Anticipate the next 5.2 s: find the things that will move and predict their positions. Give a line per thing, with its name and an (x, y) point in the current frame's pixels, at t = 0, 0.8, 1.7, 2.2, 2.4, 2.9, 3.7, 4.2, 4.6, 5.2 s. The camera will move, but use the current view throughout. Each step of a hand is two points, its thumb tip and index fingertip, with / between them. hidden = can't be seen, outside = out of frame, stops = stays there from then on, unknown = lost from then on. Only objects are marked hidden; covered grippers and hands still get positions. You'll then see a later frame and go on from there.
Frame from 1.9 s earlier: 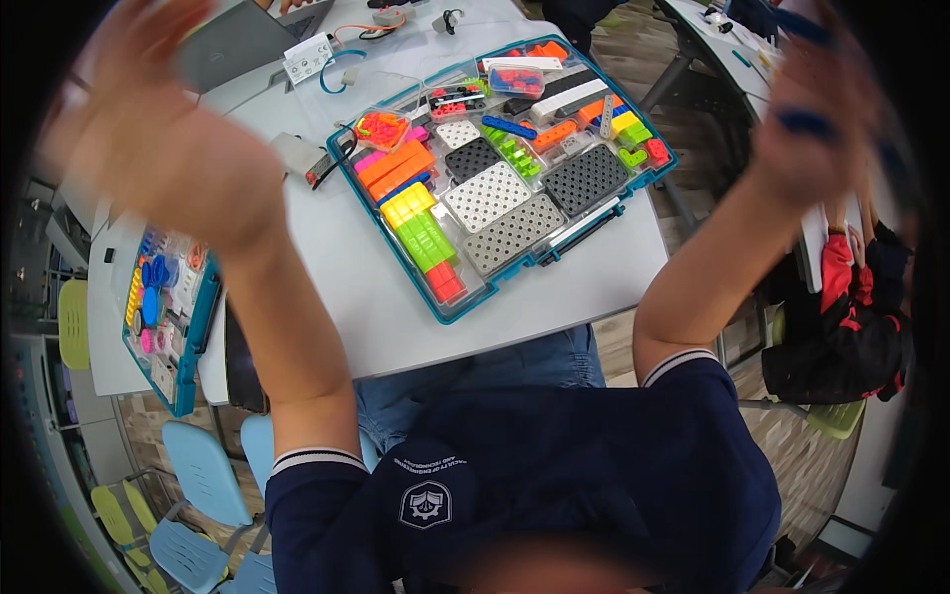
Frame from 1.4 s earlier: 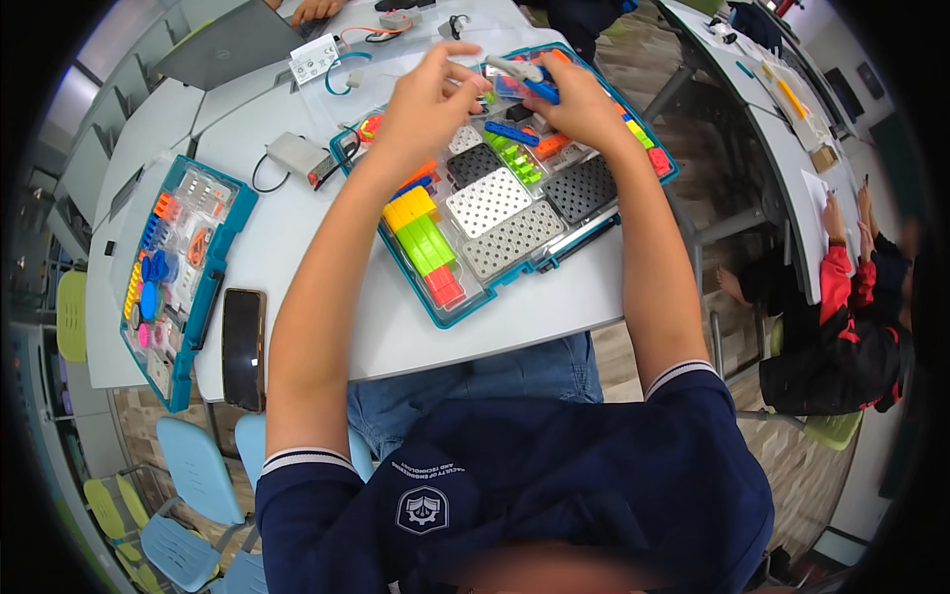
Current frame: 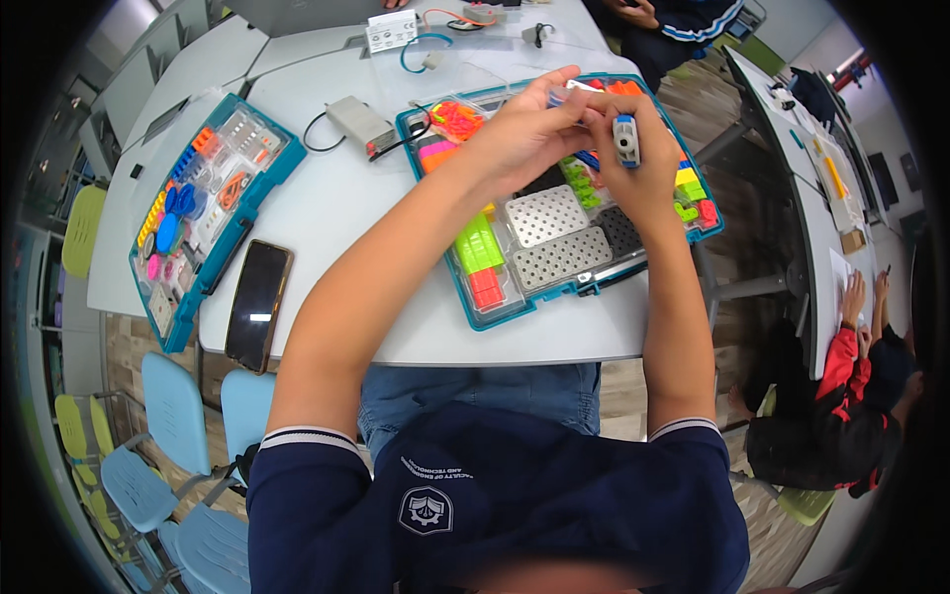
gray and blue pliers: (625, 141) (598, 133) (612, 132) (629, 125) (623, 125) (599, 118) (579, 121) (578, 134) (622, 95) (591, 107)
clear box of red and blue pins: (567, 101) (564, 108) (570, 108) (576, 106) (574, 106) (565, 104) (539, 84) (543, 84) (522, 55) (476, 57)
left hand: (583, 89)/(576, 72) (578, 92)/(580, 85) (596, 96)/(600, 88) (610, 105)/(603, 88) (606, 121)/(600, 89) (593, 115)/(588, 85) (561, 93)/(565, 70) (549, 96)/(557, 76) (529, 91)/(530, 25) (488, 69)/(488, 10)
right hand: (592, 134)/(600, 111) (576, 137)/(594, 109) (597, 132)/(599, 104) (611, 126)/(613, 100) (604, 131)/(607, 102) (586, 124)/(596, 102) (578, 115)/(568, 85) (582, 119)/(572, 88) (597, 128)/(614, 106) (578, 135)/(582, 106)

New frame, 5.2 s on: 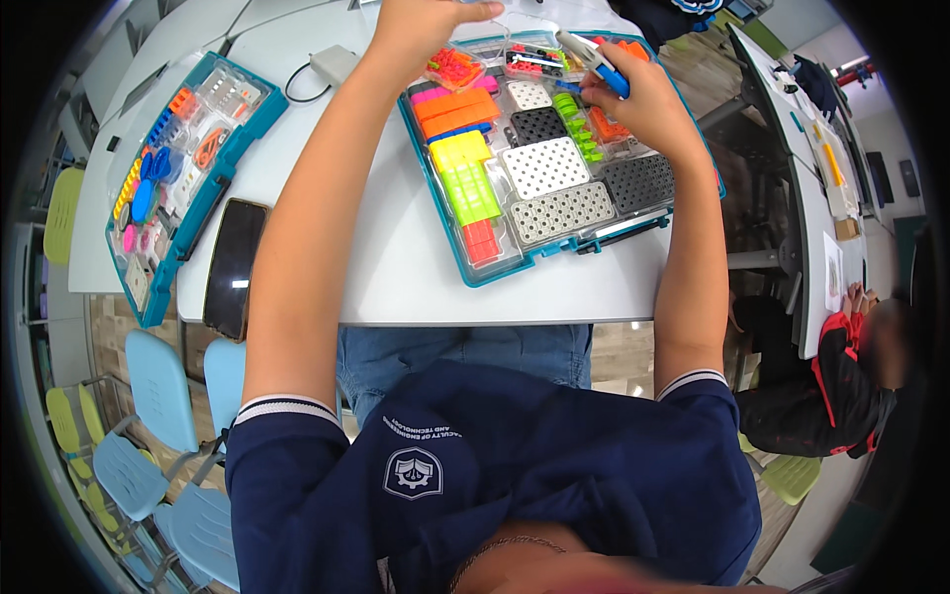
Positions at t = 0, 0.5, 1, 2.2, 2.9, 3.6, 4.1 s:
gray and blue pliers: (594, 62) (481, 97) (496, 93) (457, 122) (594, 23) (657, 22) (642, 22)
clear box of red and blue pins: (475, 4) hidden hidden (429, 28) stops
clear box of orange and yellow pins: (453, 67) (453, 67) (453, 67) (453, 67) (453, 67) (453, 67) (477, 38)
left hand: (487, 17)/outside (422, 19)/outside (417, 24)/outside (423, 36)/(414, 6) (425, 33)/(420, 13) (446, 81)/(480, 8) (455, 46)/(472, 22)
right hand: (580, 90)/(584, 61) (484, 120)/(475, 87) (509, 106)/(485, 74) (490, 115)/(451, 88) (542, 63)/(539, 46) (616, 42)/(619, 30) (605, 43)/(608, 30)

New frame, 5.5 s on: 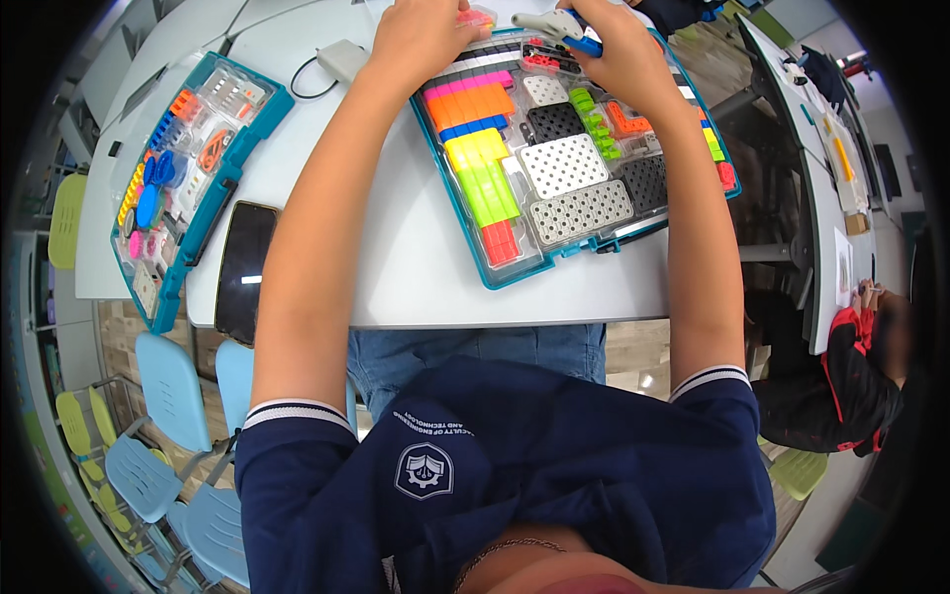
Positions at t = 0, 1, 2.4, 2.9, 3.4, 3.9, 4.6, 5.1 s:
gray and blue pliers: (561, 30) (751, 74) (728, 81) (719, 75) (717, 68) (678, 44) (685, 34) (674, 30)
clear box of black and red parts: (548, 58) (578, 57) (572, 60) (564, 61) (576, 54) (536, 21) outside outside
small gray perforated beam: (690, 126) (690, 126) (709, 123) (701, 105) (698, 99) (618, 56) (627, 51) (615, 54)
left hand: (473, 27)/(455, 17) (539, 78)/(555, 62) (522, 75)/(554, 63) (538, 79)/(550, 55) (554, 62)/(563, 43) (564, 32)/(566, 1) outside outside
right hand: (583, 47)/(569, 15) (720, 56)/(728, 57) (708, 102)/(715, 100) (695, 97)/(701, 90) (688, 87)/(696, 79) (602, 51)/(627, 31) (618, 49)/(637, 34) (614, 55)/(629, 39)

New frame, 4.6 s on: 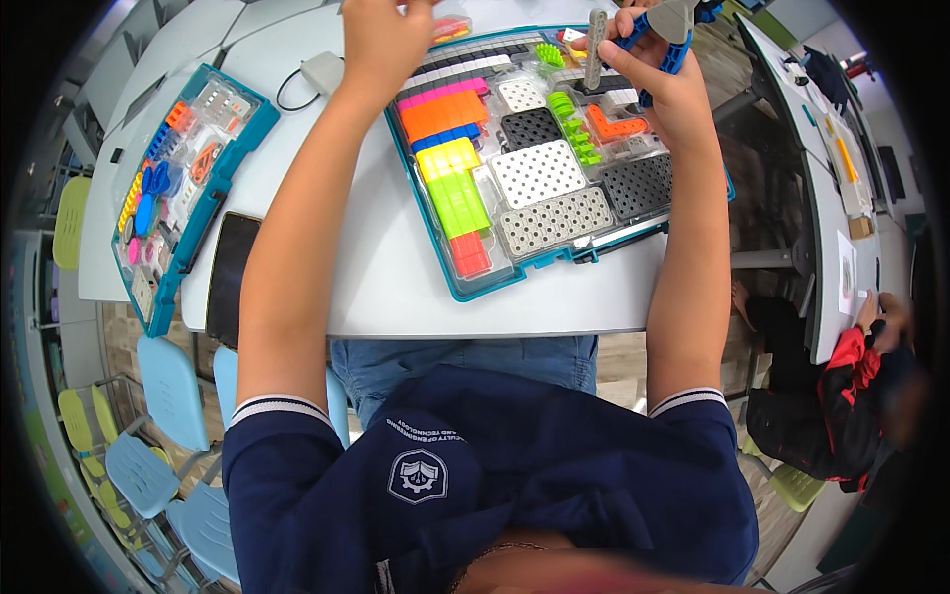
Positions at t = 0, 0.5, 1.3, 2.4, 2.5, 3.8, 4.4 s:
gray and blue pliers: (667, 30) (657, 26) (654, 24) (722, 64) (726, 66) (706, 69) (653, 88)
clear box of black and red parts: (406, 4) (357, 0) (394, 17) (384, 25) (384, 25) hidden hidden
small gray perforated beam: (595, 49) (588, 55) (594, 53) (671, 62) (672, 62) (660, 83) (618, 138)
left hand: outside outside (394, 21)/(399, 7) (404, 26)/(410, 15) stops
right hand: (596, 49)/(617, 32) (594, 55)/(609, 38) (599, 52)/(606, 33) (679, 51)/(690, 40) (681, 52)/(692, 41) (656, 73)/(660, 57) (648, 138)/(636, 111)

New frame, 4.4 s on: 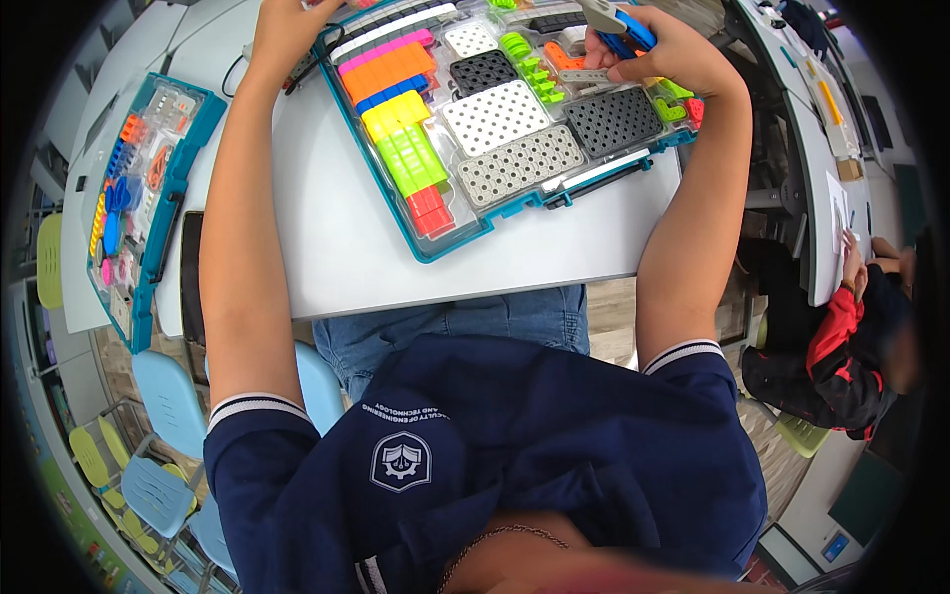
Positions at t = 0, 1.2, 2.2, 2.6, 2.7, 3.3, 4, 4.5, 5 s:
gray and blue pliers: (616, 22) (635, 0) (606, 1) (603, 1) outside (525, 15) (495, 22) outside outside
long white beam: hidden outside (557, 13) (557, 15) (552, 12) (462, 24) (430, 56) stops
gray battery pack with black cable: (298, 68) (298, 68) (298, 68) (298, 68) (298, 68) (298, 68) (290, 55) outside outside
left hand: outside outside outside outside outside outside (271, 87)/(300, 37) outside outside
right hand: (616, 74)/(600, 48) (620, 7)/outside (595, 22)/outside (594, 19)/outside (585, 21)/outside (505, 35)/outside (473, 44)/(470, 6) (449, 15)/outside outside

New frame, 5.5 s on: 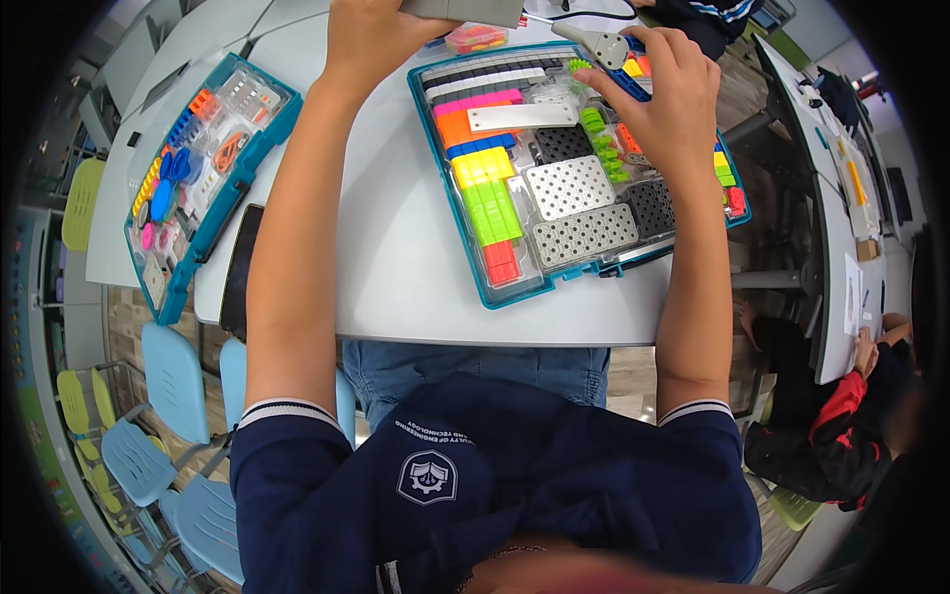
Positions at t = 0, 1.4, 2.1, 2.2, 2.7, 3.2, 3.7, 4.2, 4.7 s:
gray and blue pliers: (609, 53) (626, 66) (616, 69) (615, 72) (609, 73) (610, 75) (628, 49) (631, 60) (673, 55)
clear box of black and red parts: (430, 19) (430, 19) (430, 19) (430, 19) (430, 19) (432, 22) (560, 50) (569, 68) (603, 95)
gray battery pack with black cable: (463, 9) hidden (337, 36) (342, 42) (342, 44) (327, 64) stops
left hand: (446, 11)/outside outside (324, 3)/(328, 11) (333, 5)/(330, 13) (374, 56)/(328, 56) (438, 30)/(410, 1) (564, 60)/(538, 35) (587, 89)/(580, 59) (607, 132)/(599, 74)
right hand: (580, 74)/(626, 33) (595, 96)/(640, 56) (587, 101)/(629, 63) (589, 102)/(629, 63) (585, 106)/(626, 65) (583, 99)/(621, 66) (593, 73)/(626, 51) (598, 79)/(618, 53) (629, 62)/(643, 62)

